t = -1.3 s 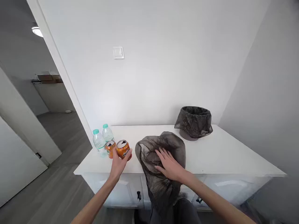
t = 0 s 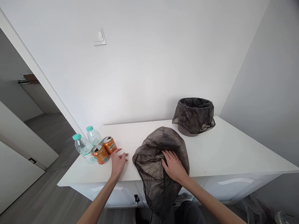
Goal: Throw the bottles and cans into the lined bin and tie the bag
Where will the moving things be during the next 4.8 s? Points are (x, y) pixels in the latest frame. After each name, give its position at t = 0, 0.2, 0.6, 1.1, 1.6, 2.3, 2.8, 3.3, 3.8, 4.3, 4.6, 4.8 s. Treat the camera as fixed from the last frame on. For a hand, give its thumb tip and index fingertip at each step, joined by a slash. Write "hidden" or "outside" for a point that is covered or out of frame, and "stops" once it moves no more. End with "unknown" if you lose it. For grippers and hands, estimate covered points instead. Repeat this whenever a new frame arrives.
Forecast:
loose spare black trash bag: (160, 167) (160, 167) (160, 168) (157, 178) (153, 186) (166, 171) (166, 170) (161, 166) (157, 162) (156, 158) (156, 159) (156, 162)
left hand: (125, 153)/(121, 150) (123, 152)/(119, 149) (141, 162)/(136, 154) (122, 167)/(123, 167) (112, 183)/(116, 181) (140, 182)/(154, 174) (155, 178)/(158, 164) (141, 199)/(146, 172) (129, 164)/(130, 170) (165, 160)/(167, 148) (154, 162)/(155, 151) (145, 163)/(148, 154)
right hand: (163, 160)/(162, 151) (163, 160)/(162, 151) (165, 161)/(160, 154) outside/(158, 221) (161, 153)/(162, 150) (183, 144)/(180, 147) (189, 151)/(188, 140) (190, 178)/(182, 159) (190, 168)/(187, 168) (175, 155)/(172, 146) (179, 155)/(179, 151) (184, 166)/(180, 157)

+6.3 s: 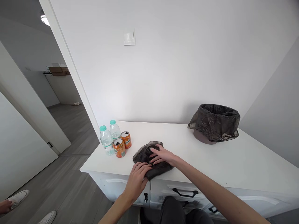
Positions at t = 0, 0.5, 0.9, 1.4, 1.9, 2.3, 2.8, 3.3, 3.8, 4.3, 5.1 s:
loose spare black trash bag: (152, 161) (161, 164) (160, 161) (158, 162) (157, 163) (163, 165) (206, 162) (245, 160) (243, 163) stops
small purple-brown waste bin: (214, 125) (214, 125) (214, 125) (214, 125) (214, 125) (214, 125) (214, 125) (214, 125) (214, 125) (208, 126) (181, 138)
translucent black bin liner: (215, 121) (215, 121) (215, 121) (215, 121) (215, 121) (215, 121) (215, 121) (215, 121) (215, 121) (208, 122) (181, 134)
left hand: (145, 177)/(154, 169) (150, 163)/(151, 165) (163, 168)/(165, 157) (162, 172)/(161, 158) (160, 177)/(159, 162) (143, 159)/(146, 158) (149, 157)/(148, 156) (149, 156)/(149, 155) (148, 157)/(148, 155) (144, 161)/(145, 160) (144, 165)/(146, 164)
right hand: (150, 147)/(155, 145) (170, 157)/(168, 159) (165, 154)/(165, 156) (164, 153)/(165, 156) (165, 154)/(166, 152) (172, 162)/(174, 160) unknown

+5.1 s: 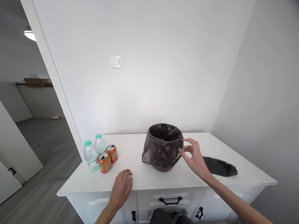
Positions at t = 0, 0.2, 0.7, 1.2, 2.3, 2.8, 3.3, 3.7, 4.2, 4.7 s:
clear plastic bottle with teal cap: (92, 156) (92, 156) (91, 158) (138, 115) hidden hidden hidden hidden hidden hidden
clear plastic bottle with teal cap: (101, 146) (101, 146) (101, 146) (101, 146) (101, 146) (101, 146) (101, 146) (101, 147) (143, 114) (168, 132)
left hand: (131, 179)/(133, 177) (118, 173)/(120, 169) (93, 146)/(90, 143) (140, 109)/(133, 92) (160, 125)/(159, 122) (143, 131)/(148, 134) (106, 134)/(105, 130) (100, 137)/(100, 134) (140, 106)/(135, 101) (176, 129)/(176, 128)
right hand: (181, 149)/(183, 141) (185, 156)/(183, 158) (184, 160)/(183, 162) (185, 160)/(183, 161) (185, 158)/(183, 160) (187, 131)/(184, 126) (186, 133)/(180, 133) (192, 160)/(190, 162) stops

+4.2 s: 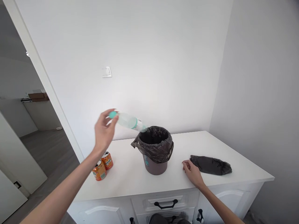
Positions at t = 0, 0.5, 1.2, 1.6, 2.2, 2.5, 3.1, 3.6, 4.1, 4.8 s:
clear plastic bottle with teal cap: (128, 121) (159, 136) (154, 143) stops
orange soda can: (107, 161) (107, 161) (107, 161) (109, 161) (130, 130) (145, 134) (148, 140) stops
orange soda can: (99, 170) (99, 170) (99, 170) (99, 170) (99, 170) (99, 170) (100, 171) (146, 126) (147, 142) (147, 142)
left hand: (118, 117)/(116, 111) (160, 134)/(161, 132) (109, 154)/(105, 148) (110, 158)/(110, 153) (129, 133)/(124, 122) (148, 134)/(147, 126) (102, 166)/(102, 159) (145, 127)/(140, 120) (143, 129)/(141, 131) (140, 139)/(138, 142)
right hand: (184, 163)/(183, 165) (184, 162)/(183, 164) (183, 165)/(183, 166) (183, 165)/(183, 166) (182, 165)/(182, 166) (183, 163)/(183, 165) (183, 165)/(183, 167) (183, 164)/(183, 165) (180, 154)/(178, 157) (165, 137)/(166, 138)

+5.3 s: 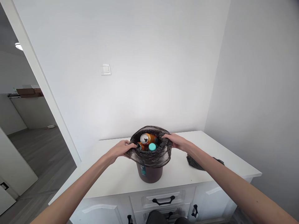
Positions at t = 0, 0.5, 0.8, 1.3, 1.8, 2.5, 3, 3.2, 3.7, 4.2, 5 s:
translucent black bin liner: (150, 147) (150, 141) (150, 136) (152, 134) (151, 139) (148, 138) (149, 139) (147, 139) (147, 141) (148, 137) (150, 132)
left hand: (138, 145)/(133, 147) (134, 138)/(128, 136) (136, 142)/(129, 139) (127, 128)/(124, 126) (127, 140)/(125, 149) (113, 127)/(116, 131) unknown
right hand: (161, 138)/(163, 139) (163, 125)/(165, 125) (165, 119)/(169, 117) (180, 118)/(183, 116) (176, 146)/(171, 136) (174, 116)/(169, 118) (168, 135)/(162, 132) (160, 122)/(155, 124) (152, 115)/(152, 123) (158, 109)/(156, 115) (143, 108)/(147, 115)

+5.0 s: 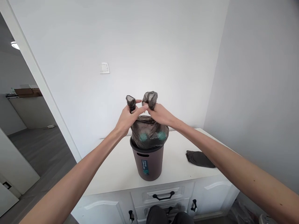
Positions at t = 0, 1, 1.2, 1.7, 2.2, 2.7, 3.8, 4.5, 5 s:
translucent black bin liner: (149, 129) (146, 136) (145, 135) (150, 132) (151, 133) (150, 133) (147, 134) (164, 103) (195, 123)
left hand: (149, 111)/(141, 108) (140, 112)/(137, 123) (142, 122)/(129, 102) (146, 121)/(147, 120) (142, 121)/(140, 125) (140, 105)/(151, 118) (137, 107)/(141, 112) (133, 132)/(130, 127) (149, 154)/(148, 150)
right hand: (142, 106)/(146, 113) (129, 132)/(128, 123) (129, 115)/(129, 121) (137, 106)/(143, 119) (155, 118)/(153, 114) (154, 112)/(148, 114) (156, 121)/(152, 116) (176, 98)/(178, 98) (195, 118)/(195, 119)

